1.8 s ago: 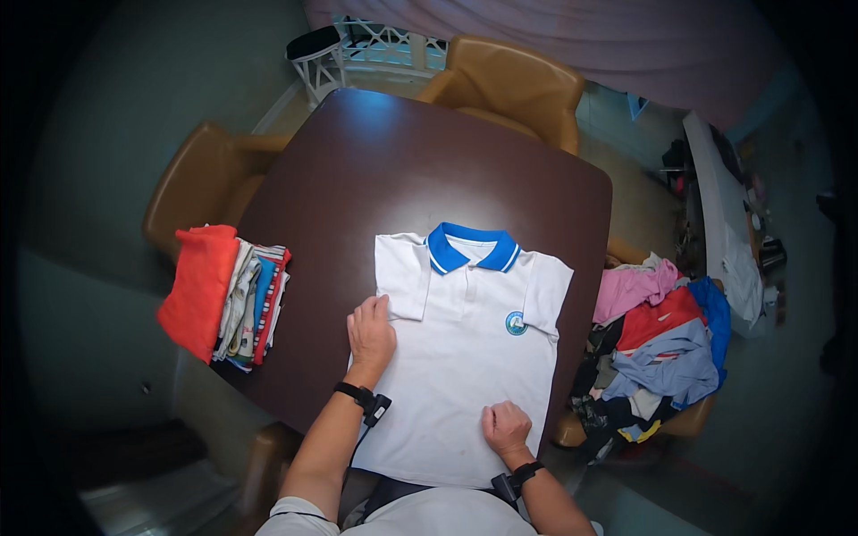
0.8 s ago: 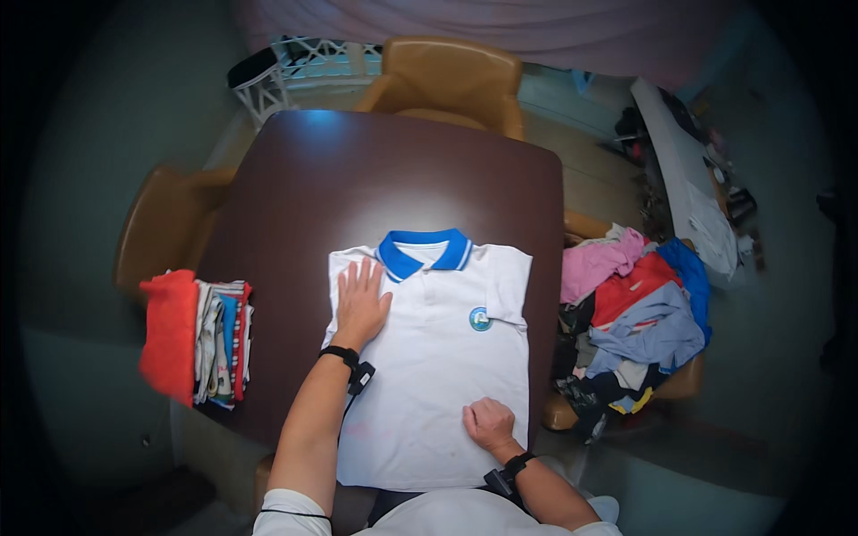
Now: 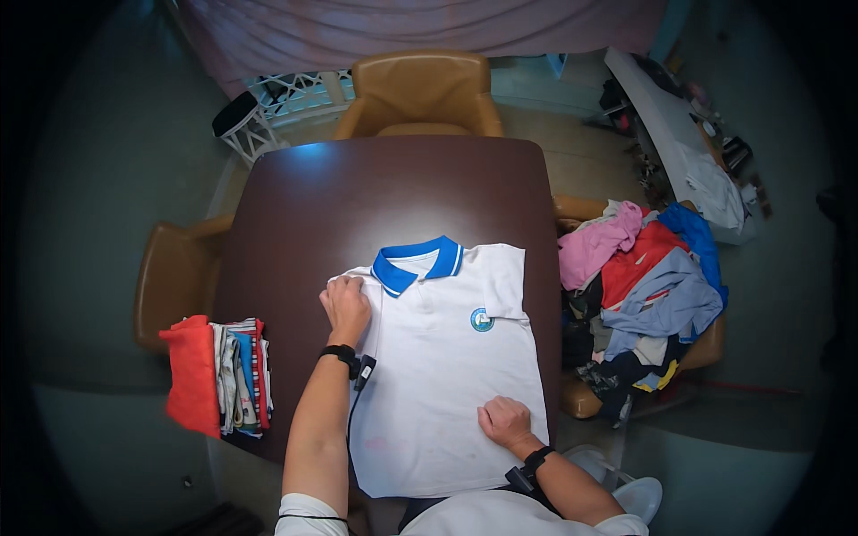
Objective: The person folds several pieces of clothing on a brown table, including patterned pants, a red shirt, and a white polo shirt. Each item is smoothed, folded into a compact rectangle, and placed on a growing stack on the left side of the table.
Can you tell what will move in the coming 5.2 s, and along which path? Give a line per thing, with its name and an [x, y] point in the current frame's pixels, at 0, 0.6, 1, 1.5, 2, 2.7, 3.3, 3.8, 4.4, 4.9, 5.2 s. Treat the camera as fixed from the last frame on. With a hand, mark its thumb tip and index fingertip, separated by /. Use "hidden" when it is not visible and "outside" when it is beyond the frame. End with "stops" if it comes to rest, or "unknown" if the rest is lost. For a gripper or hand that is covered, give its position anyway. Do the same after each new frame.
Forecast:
left hand: [358, 292]/[360, 281] [354, 279]/[350, 265] [380, 326]/[362, 293] [377, 346]/[363, 318] [340, 355]/[338, 340] [387, 347]/[370, 325] stops
right hand: [481, 409]/[491, 416] [482, 410]/[492, 417] [483, 410]/[492, 415] [494, 371]/[500, 363] [526, 318]/[529, 314] [513, 319]/[515, 312] [522, 313]/[522, 304] [524, 321]/[526, 311] [513, 321]/[513, 310] [498, 289]/[507, 289] [523, 279]/[525, 283]

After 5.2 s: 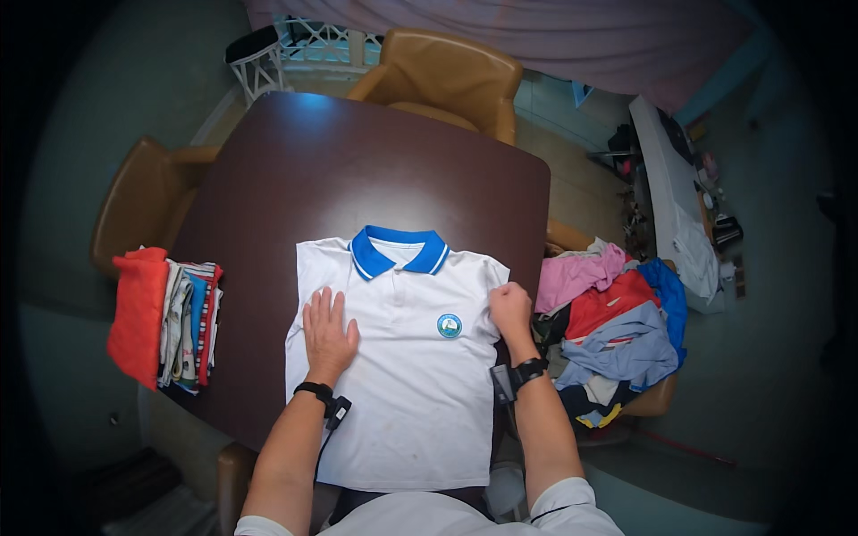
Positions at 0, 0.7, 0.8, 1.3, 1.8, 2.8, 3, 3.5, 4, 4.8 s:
right hand: [501, 292]/[501, 296] [524, 293]/[527, 288] [515, 290]/[519, 281] [482, 326]/[484, 319] [466, 330]/[476, 306] [462, 318]/[480, 290] stops

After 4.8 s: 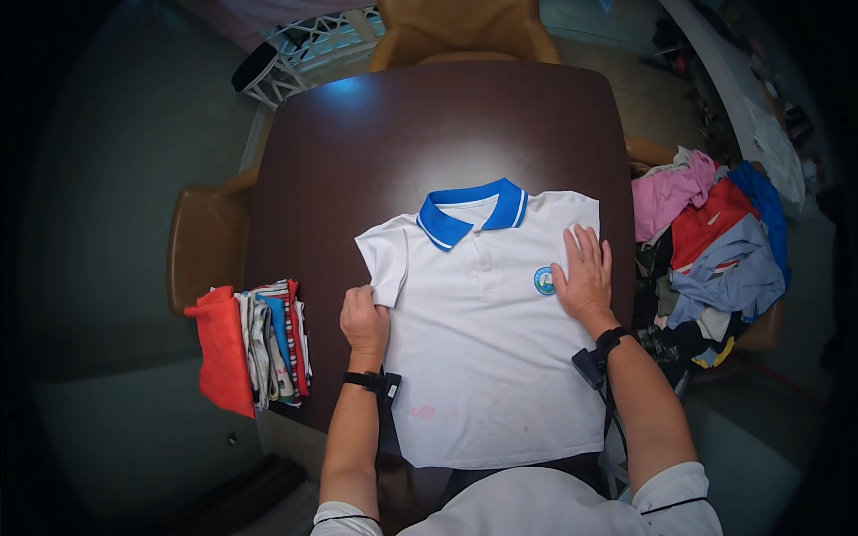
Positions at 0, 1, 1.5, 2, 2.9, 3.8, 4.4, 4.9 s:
left hand: [375, 299]/[372, 289] [362, 267]/[359, 270] [350, 247]/[349, 250] [350, 258]/[347, 253] [389, 302]/[392, 288] [373, 303]/[369, 295] [357, 257]/[356, 250] [424, 270]/[397, 233]

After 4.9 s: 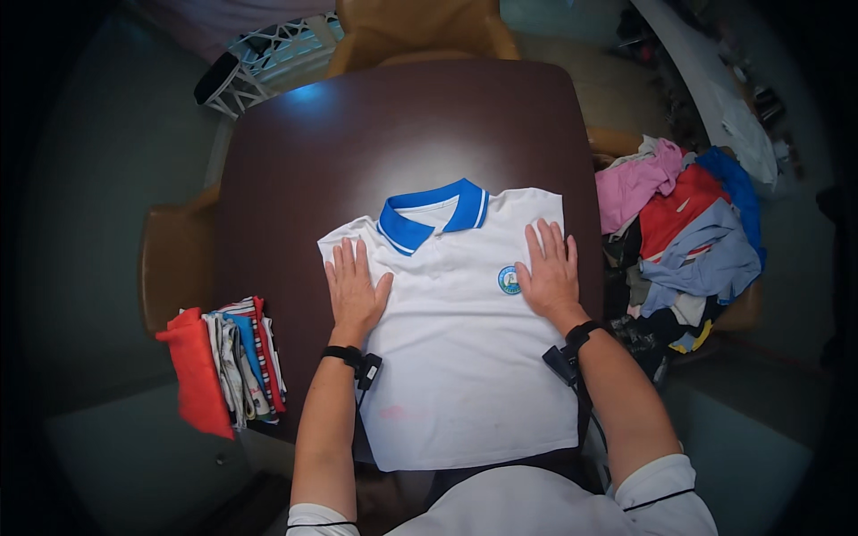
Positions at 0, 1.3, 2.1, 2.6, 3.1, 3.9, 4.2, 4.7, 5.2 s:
white polo shirt with blue collar: [459, 322] [459, 322] [463, 332] [464, 331] [463, 331] [449, 305] [452, 286] stops
left hand: [388, 277]/[359, 242] [401, 313]/[375, 283] [388, 447]/[375, 442] [386, 451]/[389, 454] [365, 441]/[359, 431] [314, 304]/[319, 309] [327, 263]/[333, 269] [314, 254]/[324, 255] [396, 266]/[387, 252]
right hand: [519, 266]/[531, 228] [517, 266]/[527, 225] [564, 424]/[582, 417] [569, 432]/[576, 428] [582, 405]/[581, 389] [568, 246]/[567, 256] [558, 215]/[560, 228] [563, 205]/[564, 210] [516, 233]/[522, 204]

